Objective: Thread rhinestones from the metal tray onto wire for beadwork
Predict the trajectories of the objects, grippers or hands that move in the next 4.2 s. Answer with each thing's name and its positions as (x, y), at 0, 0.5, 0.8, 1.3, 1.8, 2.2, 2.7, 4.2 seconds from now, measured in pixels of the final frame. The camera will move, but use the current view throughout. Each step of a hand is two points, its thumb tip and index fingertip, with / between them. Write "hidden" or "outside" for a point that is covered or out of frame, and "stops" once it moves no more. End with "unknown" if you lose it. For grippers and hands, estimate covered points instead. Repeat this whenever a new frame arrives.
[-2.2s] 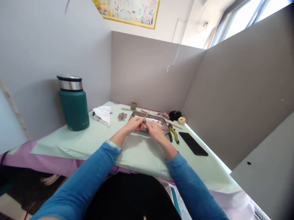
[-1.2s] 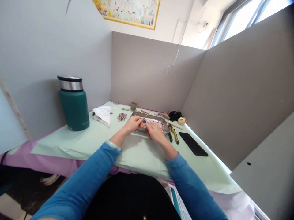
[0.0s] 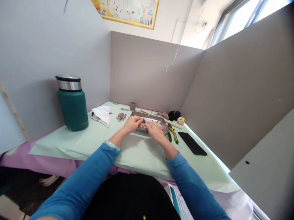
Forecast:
black-handled needle-nose pliers: (146, 123) (146, 122) (145, 122) (145, 123) (145, 122) (149, 126) (151, 126) (146, 123)

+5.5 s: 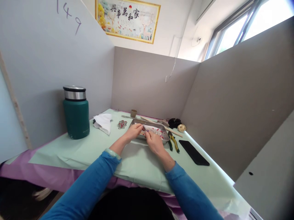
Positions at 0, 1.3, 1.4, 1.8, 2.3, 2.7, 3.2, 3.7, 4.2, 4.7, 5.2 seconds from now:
black-handled needle-nose pliers: (146, 130) (147, 130) (146, 132) (146, 131) (143, 143) (145, 149) stops
left hand: (144, 126)/(144, 131) (144, 127)/(144, 132) (144, 127)/(144, 132) (143, 128)/(143, 133) (138, 125)/(141, 129) (140, 126)/(142, 131) stops
right hand: (146, 132)/(146, 139) (147, 132)/(146, 138) (146, 132)/(146, 138) (146, 133)/(146, 139) (139, 147)/(144, 145) (156, 134)/(156, 137) (186, 148)/(194, 145) stops

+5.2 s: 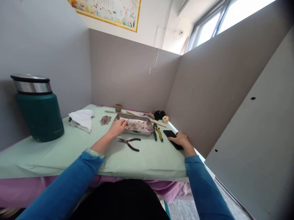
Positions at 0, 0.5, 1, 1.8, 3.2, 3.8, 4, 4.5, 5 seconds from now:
left hand: (126, 122)/(128, 126) (126, 122)/(128, 127) (127, 123)/(128, 127) (130, 122)/(131, 127) (131, 124)/(131, 129) (130, 122)/(132, 128) (130, 122)/(131, 127) (128, 120)/(130, 125) (124, 116)/(127, 118)
right hand: (169, 138)/(177, 134) (169, 137)/(176, 135) (169, 137)/(176, 136) (151, 119)/(150, 121) (135, 118)/(137, 125) (137, 118)/(137, 124) (137, 117)/(136, 124) (136, 117)/(136, 124) (130, 121)/(130, 126)

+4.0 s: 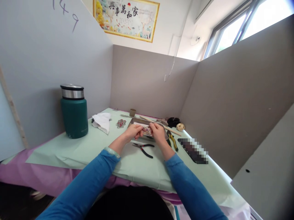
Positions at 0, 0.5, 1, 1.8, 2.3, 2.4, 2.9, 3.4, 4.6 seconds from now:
black-handled needle-nose pliers: (143, 148) (143, 148) (143, 148) (143, 148) (143, 148) (143, 148) (143, 148) (142, 147) (139, 126)
rhinestone wire beadwork piece: (146, 128) (146, 127) (141, 126) (140, 128) (139, 129) (139, 129) (139, 129) (137, 124) hidden
left hand: (144, 127)/(145, 132) (143, 125)/(144, 130) (140, 121)/(141, 123) (141, 122)/(141, 126) (141, 123)/(141, 126) (140, 122)/(141, 125) (141, 124)/(143, 125) (138, 121)/(138, 123) (134, 123)/(134, 125)
right hand: (151, 123)/(151, 129) (151, 123)/(150, 130) (145, 127)/(144, 131) (142, 129)/(142, 132) (141, 130)/(140, 136) (141, 131)/(140, 137) (141, 130)/(140, 138) (139, 153)/(142, 144) (133, 125)/(135, 120)

